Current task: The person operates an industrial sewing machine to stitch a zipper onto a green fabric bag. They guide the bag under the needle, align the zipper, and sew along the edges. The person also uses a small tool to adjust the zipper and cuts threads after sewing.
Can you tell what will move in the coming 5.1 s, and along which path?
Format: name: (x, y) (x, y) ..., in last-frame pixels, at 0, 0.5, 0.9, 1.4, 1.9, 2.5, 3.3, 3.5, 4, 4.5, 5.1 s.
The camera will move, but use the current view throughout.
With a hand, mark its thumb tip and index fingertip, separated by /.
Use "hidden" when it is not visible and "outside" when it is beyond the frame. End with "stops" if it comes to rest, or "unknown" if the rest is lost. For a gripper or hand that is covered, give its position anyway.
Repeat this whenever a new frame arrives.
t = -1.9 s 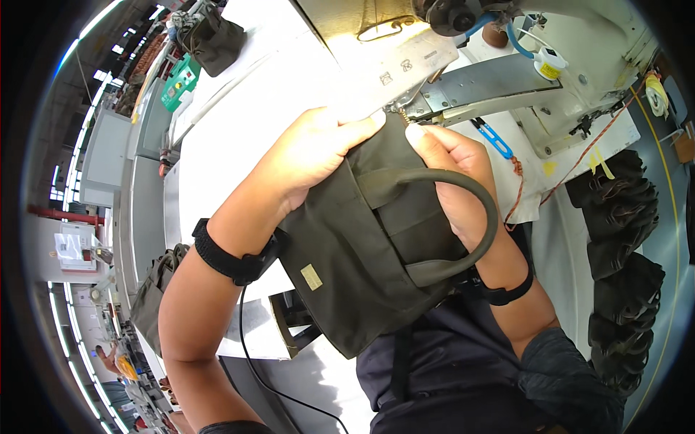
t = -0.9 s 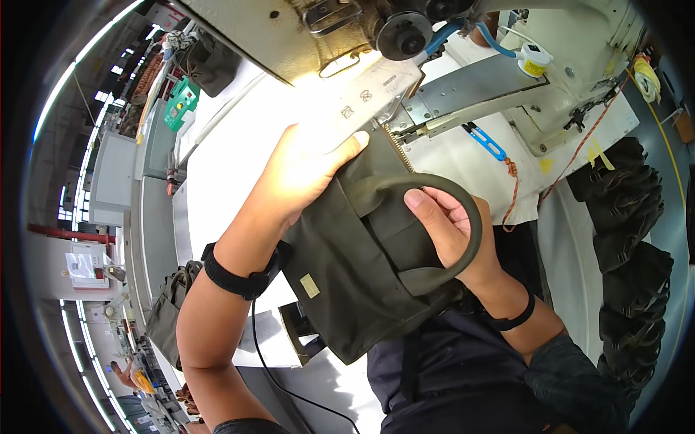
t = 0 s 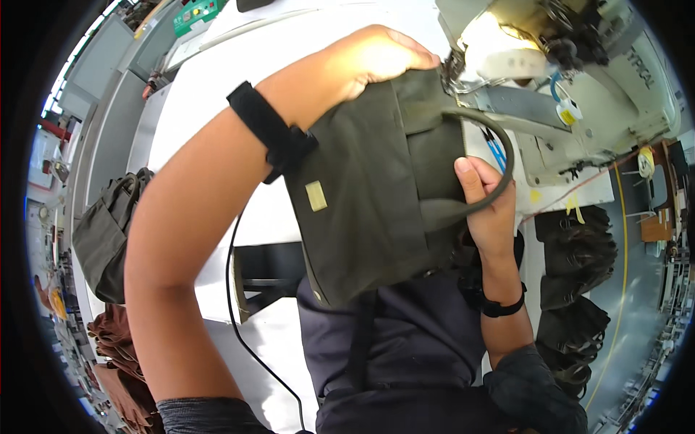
olive green zippered fabric bag: (375, 184) (393, 213) (404, 198) (400, 184) (395, 178) (343, 148) (414, 159) (412, 151) (406, 140) (401, 130) (400, 120)
left hand: (437, 66)/(435, 67) (405, 138)/(409, 106) (432, 250)/(448, 246) (414, 252)/(428, 248) (409, 252)/(425, 249) (460, 216)/(493, 177) (450, 273)/(438, 201) (446, 269)/(437, 202) (447, 256)/(434, 187) (439, 226)/(442, 166) (438, 216)/(445, 161)
right hand: (457, 162)/(450, 167) (467, 224)/(459, 226) (468, 226)/(450, 240) (446, 240)/(428, 257) (439, 238)/(434, 261) (443, 235)/(438, 258) (448, 243)/(445, 272) (450, 239)/(448, 270) (450, 225)/(447, 255) (452, 202)/(448, 231) (461, 190)/(452, 223)

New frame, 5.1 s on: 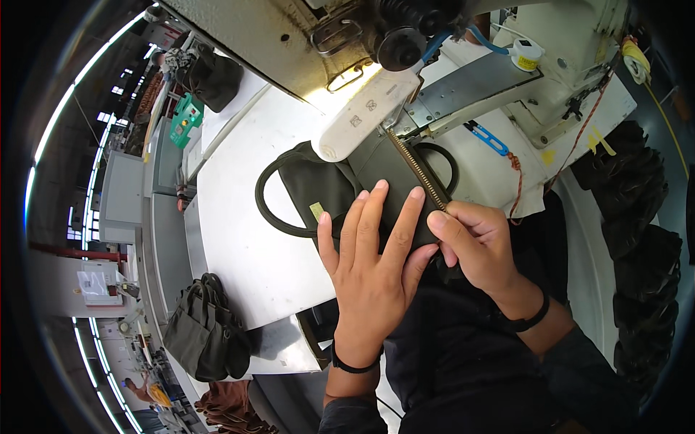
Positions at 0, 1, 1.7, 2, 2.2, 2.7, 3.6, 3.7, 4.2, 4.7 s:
olive green zippered fabric bag: (353, 182) (360, 182) (346, 190) (342, 189) (345, 188) (342, 187) (343, 163) (342, 169) (332, 177) (327, 178)
left hand: (429, 245)/(412, 195) (427, 244)/(403, 202) (419, 239)/(394, 166) (418, 235)/(395, 162) (419, 233)/(395, 164) (418, 230)/(392, 160) (402, 202)/(374, 153) (397, 201)/(377, 157) (393, 194)/(395, 172) (394, 194)/(398, 174)
right hand: (434, 218)/(443, 247) (420, 200)/(426, 202) (414, 185)/(393, 175) (412, 183)/(391, 171) (413, 184)/(396, 178) (413, 186)/(404, 197) (393, 167)/(385, 179) (404, 168)/(396, 180) (422, 170)/(410, 176) (414, 175)/(410, 184)

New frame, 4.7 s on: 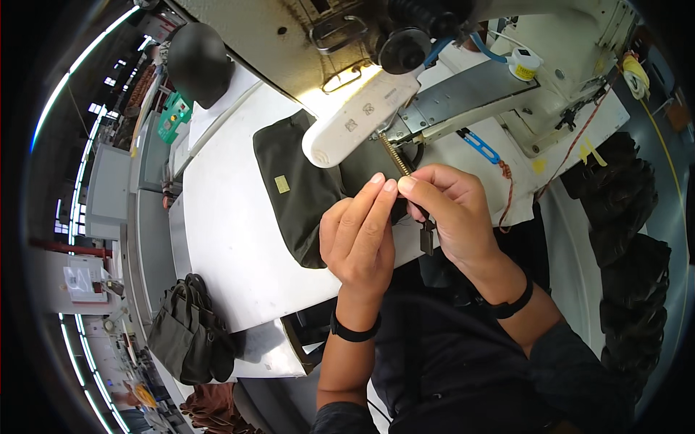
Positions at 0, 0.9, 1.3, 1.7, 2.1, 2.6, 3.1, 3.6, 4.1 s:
olive green zippered fabric bag: (315, 182) (295, 172) (291, 167) (292, 166) (290, 165) (322, 170) (367, 243) (375, 246) (372, 249)
left hand: (382, 200)/(388, 181) (373, 169)/(372, 155) (364, 158)/(364, 145) (361, 155)/(363, 141) (363, 154)/(361, 139) (319, 228)/(315, 187) (352, 165)/(346, 142) (343, 144)/(357, 152) (348, 145)/(361, 154)
right hand: (404, 181)/(400, 191) (391, 153)/(380, 161) (388, 142)/(387, 163) (393, 150)/(397, 164) (389, 140)/(390, 158) (393, 163)/(393, 141) (444, 111)/(428, 99) (407, 157)/(404, 136) (393, 167)/(398, 140)

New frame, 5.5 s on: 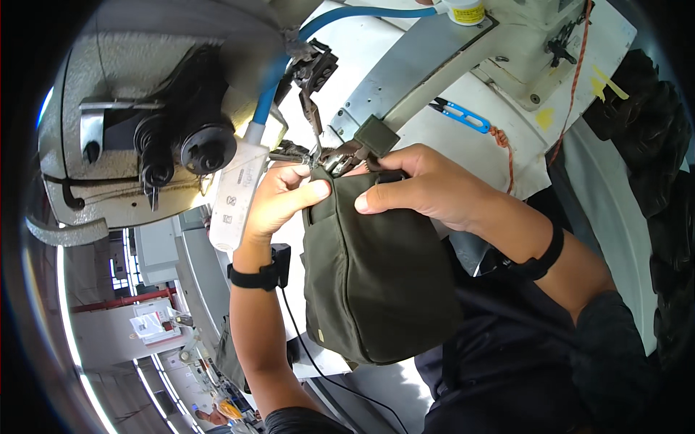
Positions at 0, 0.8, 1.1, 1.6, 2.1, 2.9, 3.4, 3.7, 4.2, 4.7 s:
olive green zippered fabric bag: (375, 266) (380, 258) (376, 257) (391, 240) (394, 230) (392, 229) (387, 227) (389, 228) (354, 247) (309, 232)
left hand: (323, 186)/(329, 180) (342, 179)/(346, 156) (338, 172)/(344, 162) (345, 169)/(331, 177) (349, 170)/(337, 143) (349, 169)/(336, 132) (344, 173)/(332, 133) (346, 176)/(325, 130) (378, 361)/(322, 274) (283, 288)/(278, 263)
right hand: (359, 202)/(344, 192) (370, 184)/(350, 170) (357, 175)/(348, 172) (364, 131)/(370, 87) (355, 129)/(353, 110) (353, 127)/(352, 117) (349, 127)/(358, 120) (349, 131)/(356, 124) (365, 181)/(365, 185) (333, 210)/(329, 207)

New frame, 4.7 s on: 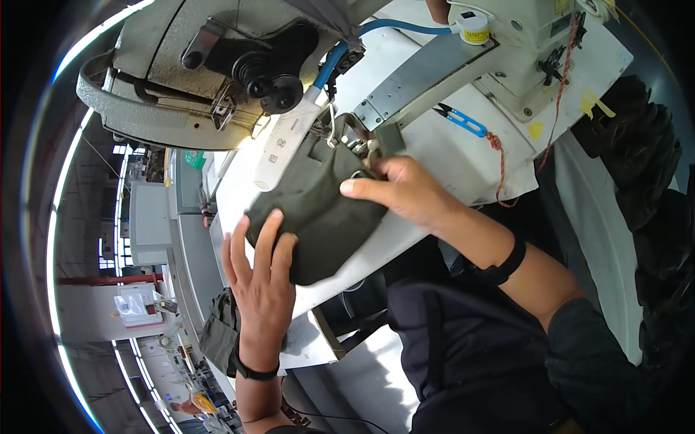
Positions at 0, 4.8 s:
olive green zippered fabric bag: (320, 206) (300, 190)
left hand: (287, 259)/(288, 232) (367, 190)/(345, 152)

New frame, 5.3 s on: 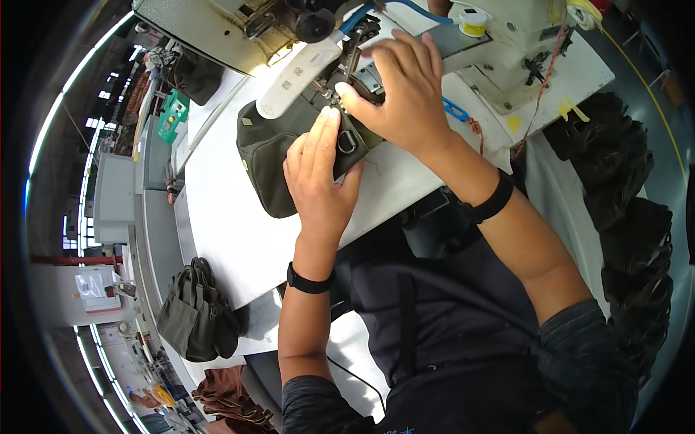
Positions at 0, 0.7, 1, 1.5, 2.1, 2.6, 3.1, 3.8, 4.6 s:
left hand: (351, 159)/(336, 113) (349, 153)/(332, 113) (352, 158)/(334, 121) (342, 156)/(335, 133) (351, 159)/(334, 142) (348, 148)/(332, 133) (338, 129)/(325, 123) (324, 116)/(320, 113) (342, 168)/(344, 132)
right hand: (345, 85)/(367, 57) (403, 129)/(392, 108) (378, 163)/(370, 151) (362, 163)/(356, 158) (365, 155)/(348, 141) (362, 142)/(346, 128) (355, 132)/(352, 135) (353, 115)/(354, 130) (363, 136)/(352, 138)

